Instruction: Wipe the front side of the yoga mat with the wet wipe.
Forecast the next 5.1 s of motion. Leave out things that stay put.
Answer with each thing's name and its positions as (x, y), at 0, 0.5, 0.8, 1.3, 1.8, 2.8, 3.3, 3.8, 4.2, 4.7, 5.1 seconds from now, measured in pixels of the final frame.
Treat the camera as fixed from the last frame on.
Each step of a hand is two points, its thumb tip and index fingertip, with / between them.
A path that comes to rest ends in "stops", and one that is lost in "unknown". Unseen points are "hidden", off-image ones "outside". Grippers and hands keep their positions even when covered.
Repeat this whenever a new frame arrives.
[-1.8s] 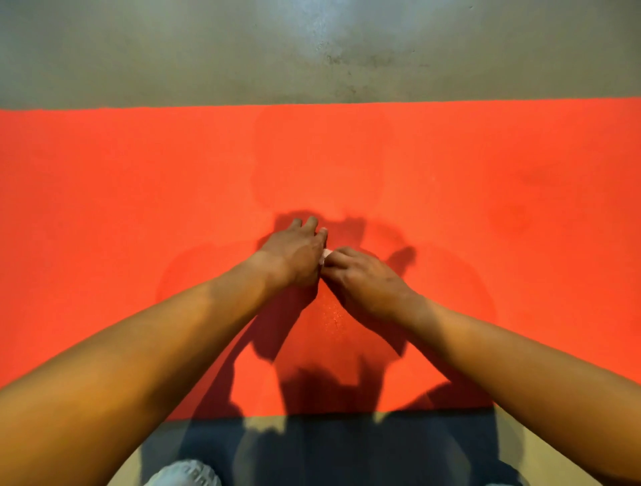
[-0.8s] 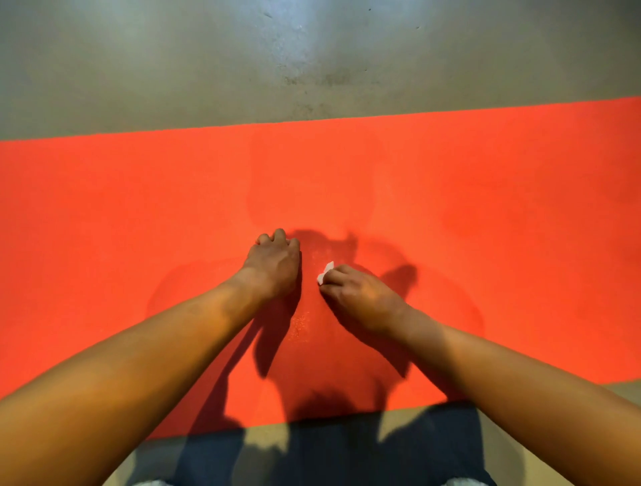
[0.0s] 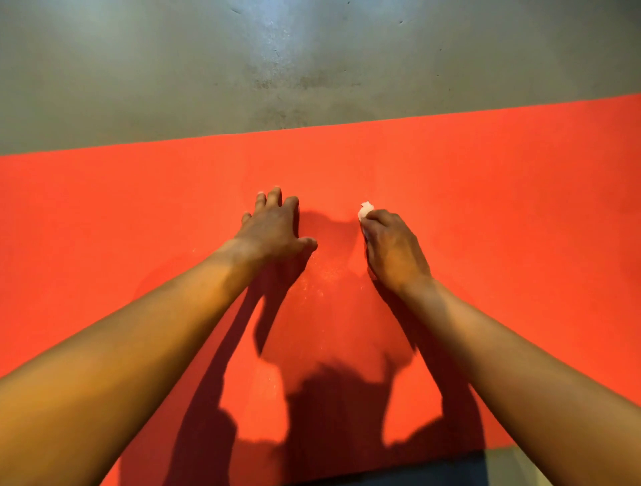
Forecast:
white wet wipe: (366, 210) (375, 191) (350, 210) (346, 198) (327, 203) (274, 249) (231, 258) (238, 259) (201, 333) (216, 300) (297, 223)
left hand: (316, 248)/(295, 206) (317, 249)/(298, 207) (319, 247)/(302, 193) (319, 246)/(302, 193) (319, 247)/(302, 192) (259, 245)/(248, 233) (209, 255)/(203, 239) (188, 258)/(192, 240) (178, 266)/(184, 253) (189, 272)/(189, 265) (214, 261)/(215, 252)
right hand: (371, 233)/(363, 226) (388, 195)/(382, 190) (357, 215)/(350, 215) (352, 202)/(347, 201) (334, 208)/(327, 203) (280, 258)/(274, 262) (237, 268)/(237, 275) (250, 260)/(258, 266) (211, 337)/(224, 342) (225, 309)/(237, 312) (310, 235)/(312, 236)

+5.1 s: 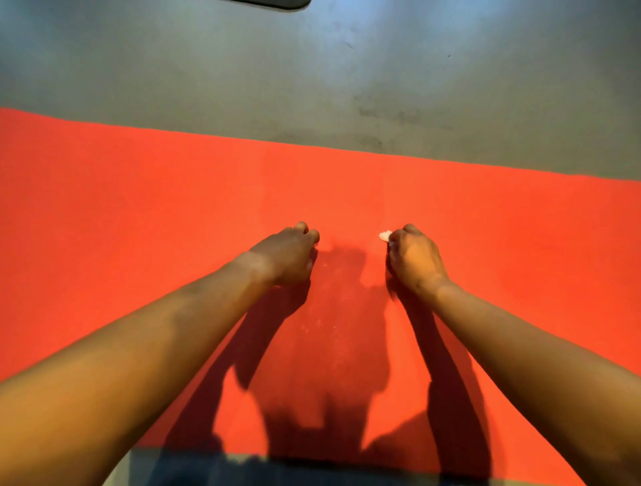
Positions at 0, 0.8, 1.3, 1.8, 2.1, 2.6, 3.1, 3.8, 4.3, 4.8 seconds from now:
white wet wipe: (386, 236) (371, 227) (341, 226) (338, 215) (369, 186) (371, 179) (385, 171) (373, 151) (373, 159) (351, 204)
left hand: (314, 253)/(311, 246) (334, 250)/(320, 222) (335, 252)/(322, 219) (334, 254)/(324, 212) (335, 252)/(324, 212) (335, 252)/(323, 212) (358, 217)/(336, 184) (356, 219)/(338, 175) (357, 217)/(337, 173) (295, 222)/(292, 213)
right hand: (396, 249)/(396, 251) (376, 242)/(377, 249) (347, 232)/(348, 246) (343, 224)/(341, 234) (374, 193)/(367, 196) (378, 183)/(374, 192) (394, 174)/(390, 183) (381, 163)/(373, 160) (381, 170)/(370, 165) (360, 212)/(354, 218)

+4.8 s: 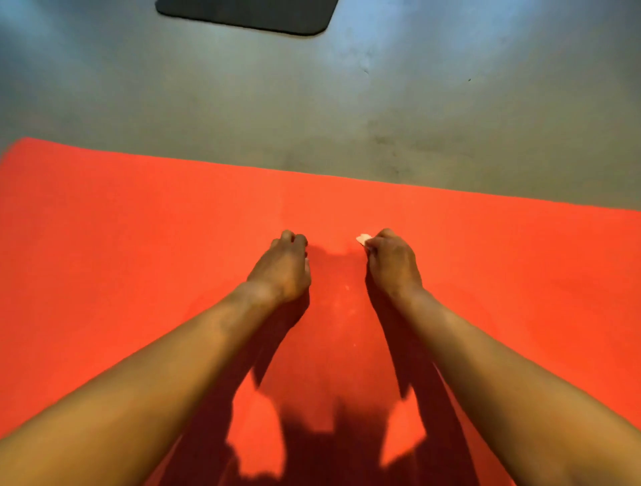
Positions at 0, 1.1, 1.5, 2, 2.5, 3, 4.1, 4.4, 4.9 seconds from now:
white wet wipe: (364, 240) (309, 295) (294, 314) (290, 314) (289, 319) (298, 331) (352, 312) (372, 318) (355, 353)
orange-red yoga mat: (340, 326) (340, 326) (340, 326) (340, 326) (340, 326) (340, 326) (346, 284) (356, 300) (350, 331)
left hand: (304, 259)/(301, 249) (278, 376)/(267, 310) (289, 374)/(270, 305) (264, 344)/(255, 308) (244, 417)/(237, 389) outside/(305, 451) (403, 478)/(403, 458) (406, 485)/(406, 471) (336, 350)/(326, 327)
right hand: (373, 249)/(366, 254) (319, 296)/(314, 296) (308, 314)/(308, 317) (300, 318)/(299, 319) (301, 322)/(301, 320) (310, 338)/(309, 331) (361, 321)/(359, 317) (382, 328)/(386, 329) (375, 355)/(377, 356)

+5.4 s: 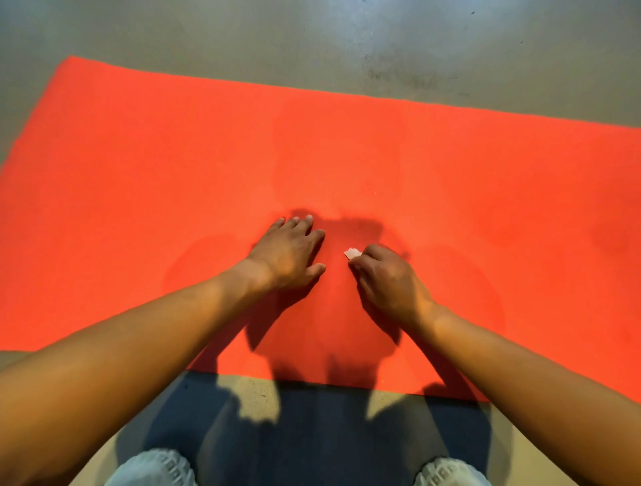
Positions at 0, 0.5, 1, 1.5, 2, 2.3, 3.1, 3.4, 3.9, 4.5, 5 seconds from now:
white wet wipe: (353, 255) (335, 275) (332, 273) (380, 218) (381, 204) (341, 230) (346, 199) (286, 230) (302, 201) (332, 165) (358, 147)
left hand: (324, 269)/(321, 231) (314, 277)/(301, 272) (300, 258)/(298, 255) (303, 242)/(289, 211) (304, 247)/(301, 238) (306, 249)/(297, 221) (303, 248)/(296, 210) (281, 231)/(284, 223) (288, 199)/(291, 201) (297, 172)/(294, 171) (279, 178)/(276, 161)
right hand: (360, 265)/(360, 273) (351, 289)/(347, 292) (342, 289)/(341, 293) (389, 233)/(381, 229) (395, 212)/(388, 209) (349, 240)/(348, 250) (355, 207)/(343, 207) (293, 245)/(295, 254) (309, 209)/(310, 220) (347, 168)/(340, 167) (372, 161)/(367, 164)

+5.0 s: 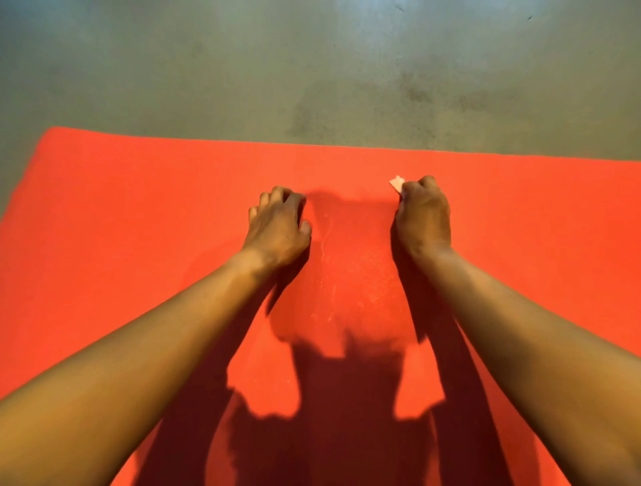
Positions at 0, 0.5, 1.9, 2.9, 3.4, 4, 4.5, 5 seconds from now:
white wet wipe: (398, 184) (333, 199) (338, 169) (339, 235) (320, 282) (334, 283) (338, 268) (321, 282)
left hand: (307, 223)/(302, 202) (300, 243)/(285, 202) (308, 254)/(289, 212) (295, 269)/(288, 237) (270, 301)/(273, 272) (275, 317)/(278, 297) (287, 326)/(287, 277) (291, 310)/(292, 265)
right hand: (415, 201)/(408, 204) (352, 201)/(346, 203) (353, 182)/(344, 172) (336, 240)/(342, 243) (327, 288)/(320, 285) (351, 287)/(344, 289) (349, 273)/(340, 273) (325, 287)/(323, 282)

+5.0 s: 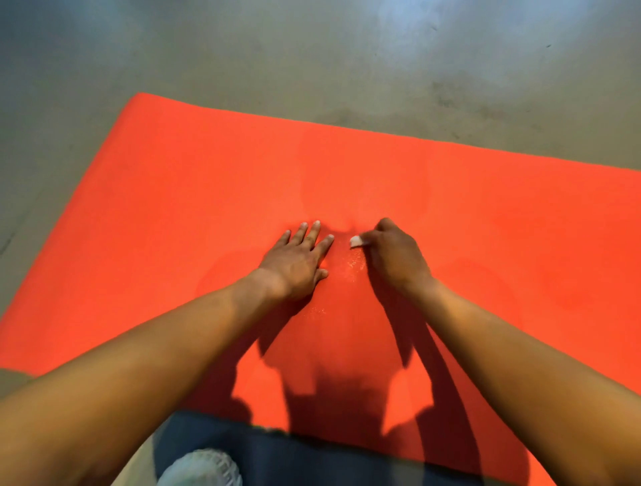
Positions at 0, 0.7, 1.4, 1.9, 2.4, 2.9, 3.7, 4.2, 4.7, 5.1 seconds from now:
white wet wipe: (357, 241) (330, 248) (302, 248) (296, 256) (308, 275) (319, 268) (295, 316) (297, 324) (303, 309) (330, 263)
left hand: (326, 267)/(330, 230) (260, 274)/(264, 252) (258, 287)/(260, 253) (258, 287)/(259, 254) (272, 282)/(264, 246) (274, 289)/(278, 258) (281, 263)/(287, 237) (281, 280)/(286, 252) (286, 282)/(286, 253) (285, 277)/(283, 265)
right hand: (361, 243)/(356, 244) (334, 262)/(324, 257) (313, 257)/(302, 253) (303, 270)/(295, 271) (318, 286)/(311, 285) (327, 275)/(324, 275) (307, 318)/(310, 320) (302, 336)/(301, 335) (312, 320)/(312, 321) (337, 270)/(336, 272)

